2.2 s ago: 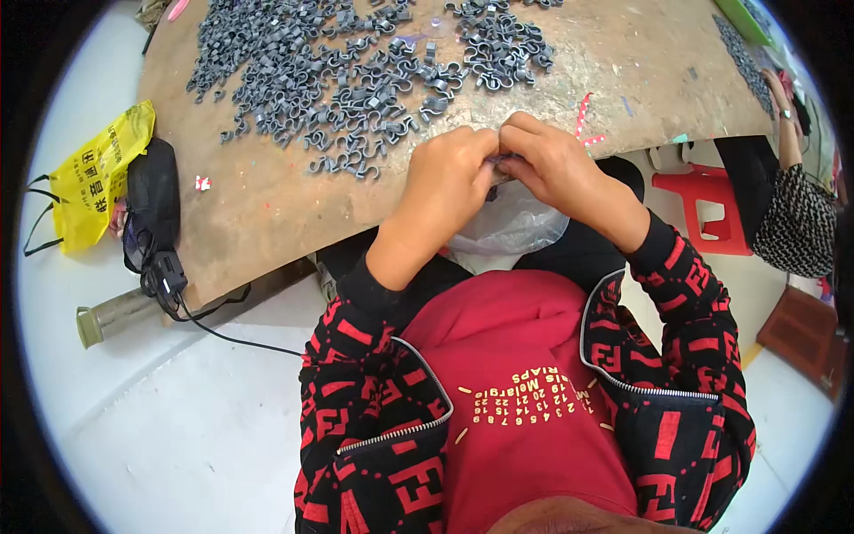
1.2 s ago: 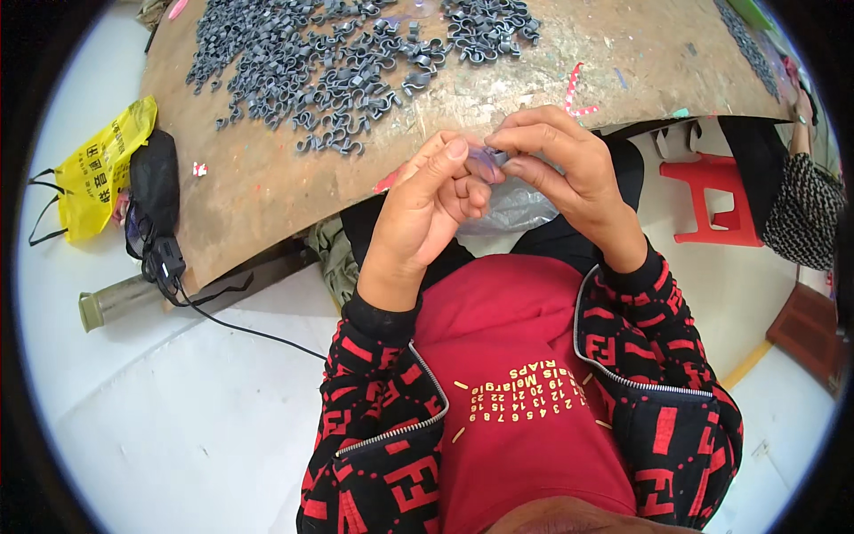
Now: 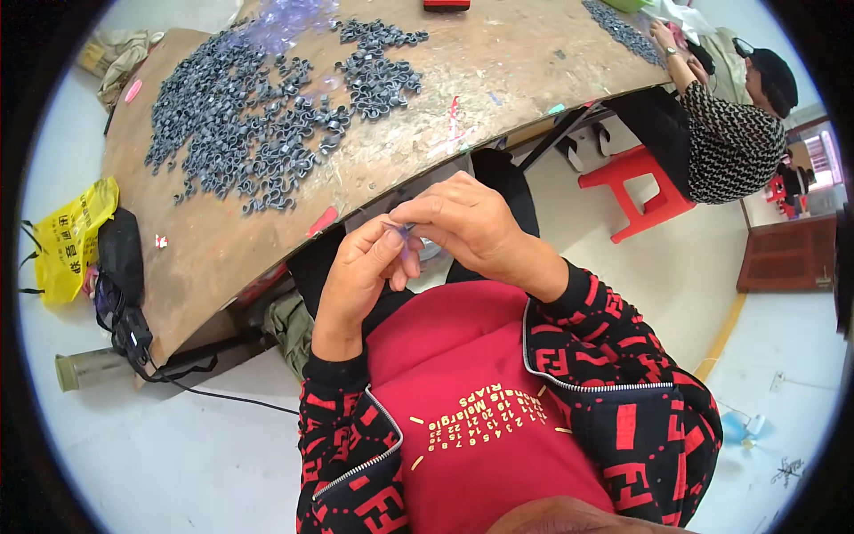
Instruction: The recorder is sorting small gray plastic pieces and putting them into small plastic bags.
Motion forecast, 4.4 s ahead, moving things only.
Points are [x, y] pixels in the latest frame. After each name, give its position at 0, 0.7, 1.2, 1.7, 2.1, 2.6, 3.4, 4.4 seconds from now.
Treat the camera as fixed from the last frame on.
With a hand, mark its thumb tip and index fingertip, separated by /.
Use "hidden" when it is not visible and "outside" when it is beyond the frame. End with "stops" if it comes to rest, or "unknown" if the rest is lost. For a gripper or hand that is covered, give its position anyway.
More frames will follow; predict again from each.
gray plastic clip: [406, 228] [402, 200] [401, 184] [385, 194] [388, 178] [401, 161] [379, 170] hidden
translucent purple suction cup: [400, 242] [399, 214] [396, 200] [379, 208] [383, 189] [387, 173] [369, 175] hidden
left hand: [395, 228]/[410, 240] [391, 215]/[392, 208] [392, 208]/[388, 196] [370, 199]/[380, 206] [379, 196]/[376, 186] [381, 186]/[376, 152] [378, 184]/[369, 162] [383, 185]/[375, 178]
right hand: [417, 234]/[397, 215] [418, 204]/[399, 183] [409, 189]/[393, 177] [391, 197]/[377, 181] [397, 182]/[378, 167] [404, 170]/[394, 159] [394, 171]/[385, 157] [403, 176]/[396, 169]

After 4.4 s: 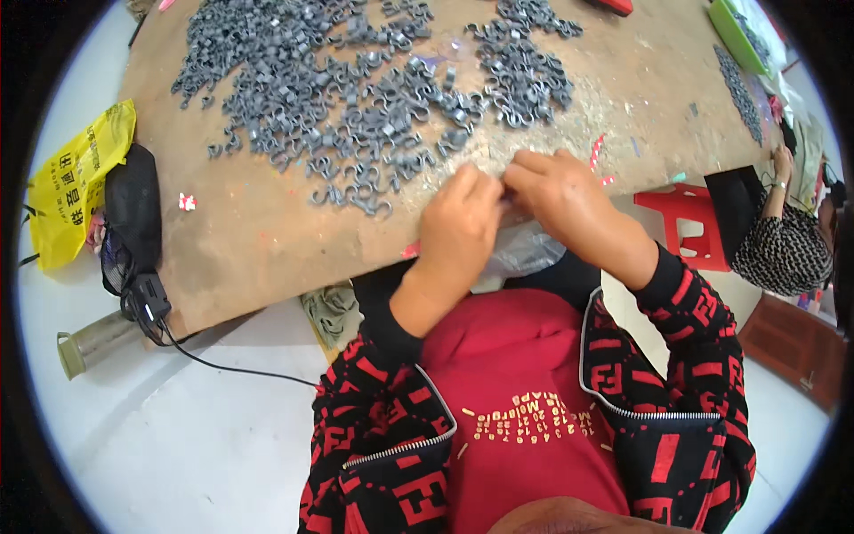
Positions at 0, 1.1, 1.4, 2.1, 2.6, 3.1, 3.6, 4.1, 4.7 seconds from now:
left hand: [497, 202]/[494, 196] [500, 291]/[511, 270] [402, 127]/[404, 96] outside [424, 42]/[448, 19] [381, 183]/[393, 141] [348, 231]/[342, 201] [347, 235]/[346, 218] [347, 231]/[344, 215]
right hand: [521, 197]/[518, 189] [557, 155]/[548, 139] [534, 114]/[527, 89] [535, 126]/[529, 99] [537, 115]/[531, 96] [556, 51]/[544, 24] outside outside outside

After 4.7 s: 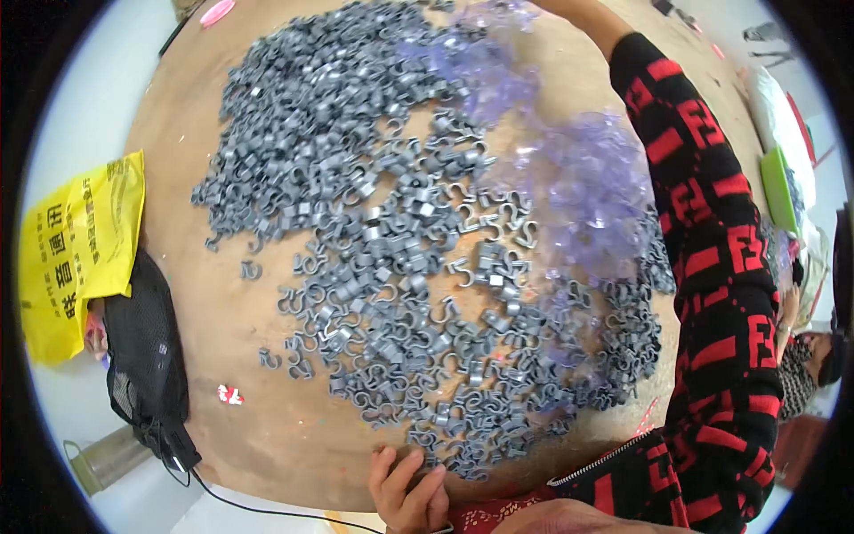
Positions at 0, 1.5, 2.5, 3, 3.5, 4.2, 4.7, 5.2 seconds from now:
pile of translucent purple suction cups: [567, 167] [550, 214] [590, 254] [588, 244] [588, 244] [591, 246] [598, 256] [602, 324]
left hand: [438, 482]/[438, 472] [429, 471]/[434, 460] [426, 465]/[430, 455] [348, 459]/[323, 429] [369, 478]/[338, 450] [358, 467]/[329, 438] [448, 469]/[433, 450] [593, 185]/[559, 124]
right hand: outside [437, 77]/[436, 61] [600, 186]/[596, 162] [558, 44]/[547, 14] outside [590, 114]/[571, 100] [594, 183]/[582, 160] [614, 242]/[592, 209]

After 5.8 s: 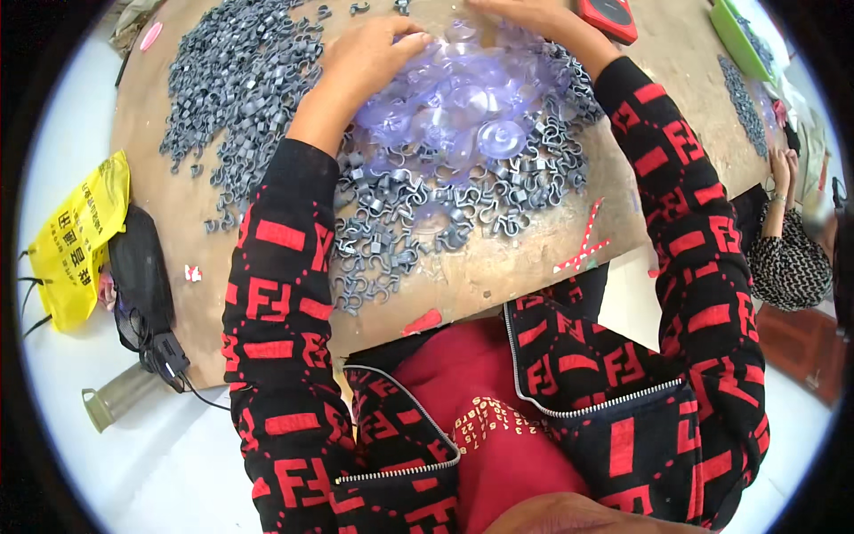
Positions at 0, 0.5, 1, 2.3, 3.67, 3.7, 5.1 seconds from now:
pile of translucent purple suction cups: [451, 100] [446, 132] [444, 186] stops
pile of gray plastic clips: [280, 127] [280, 127] [280, 127] [318, 145] [335, 208] stops
clear plastic bag: [481, 318] [481, 318] [481, 318] [481, 318] [509, 293] [501, 301] [487, 305]
left hand: [425, 42]/[415, 32] [379, 104]/[363, 65] [408, 278]/[369, 230] [432, 233]/[430, 185] [490, 311]/[499, 287] [492, 312]/[501, 287] [458, 338]/[463, 309]
right hand: [468, 0]/outside [474, 40]/[465, 33] [517, 227]/[524, 175] [470, 167]/[482, 112] [483, 264]/[471, 244] [485, 279]/[474, 261] [532, 319]/[525, 300]

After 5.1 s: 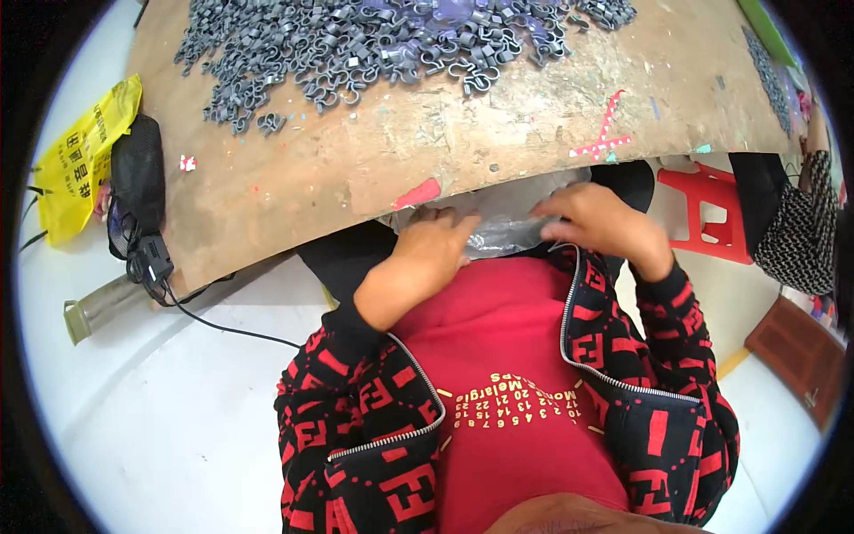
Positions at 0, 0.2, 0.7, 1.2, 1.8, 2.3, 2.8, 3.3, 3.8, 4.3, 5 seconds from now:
translucent purple suction cup: hidden hidden [398, 66] [344, 62] [410, 72] hidden hidden hidden [411, 67] stops
interlocked gray plastic clips: hidden hidden hidden hidden [373, 66] [428, 63] [442, 64] [452, 72] [448, 74] [455, 72] [460, 88]
left hand: [465, 256]/[473, 223] [470, 244]/[484, 204] [396, 82]/[398, 48] [343, 80]/[320, 48] [369, 82]/[353, 47] [412, 78]/[399, 44] [442, 90]/[421, 43] [429, 97]/[433, 51] [456, 100]/[440, 70] [449, 95]/[438, 77] [442, 109]/[435, 92]
right hand: [551, 236]/[543, 216] [585, 181]/[567, 157] [516, 43]/[503, 14] [535, 53]/[522, 27] [534, 65]/[527, 44] [491, 91]/[480, 52] [462, 85]/[449, 47] [459, 95]/[447, 50] [473, 87]/[461, 53] [470, 94]/[460, 51] [479, 94]/[463, 63]

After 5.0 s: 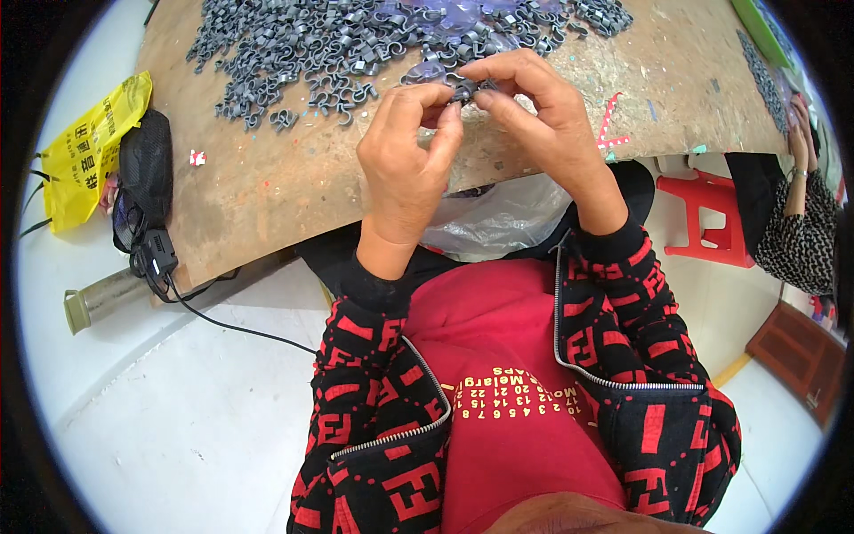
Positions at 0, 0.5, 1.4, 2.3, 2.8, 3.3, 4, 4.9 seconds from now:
interlocked gray plastic clips: [468, 91] [471, 82] [458, 88] [468, 92] [474, 101] [459, 91] [469, 94] [489, 109]
left hand: [451, 110]/[445, 94] [464, 102]/[461, 75] [458, 105]/[444, 65] [459, 103]/[455, 76] [462, 115]/[460, 95] [447, 94]/[436, 81] [443, 100]/[441, 91] [466, 119]/[484, 97]
right hand: [486, 97]/[472, 68] [493, 86]/[482, 65] [485, 108]/[486, 86] [479, 114]/[467, 73] [490, 101]/[476, 77] [476, 113]/[465, 70] [496, 99]/[481, 72] [503, 101]/[484, 97]

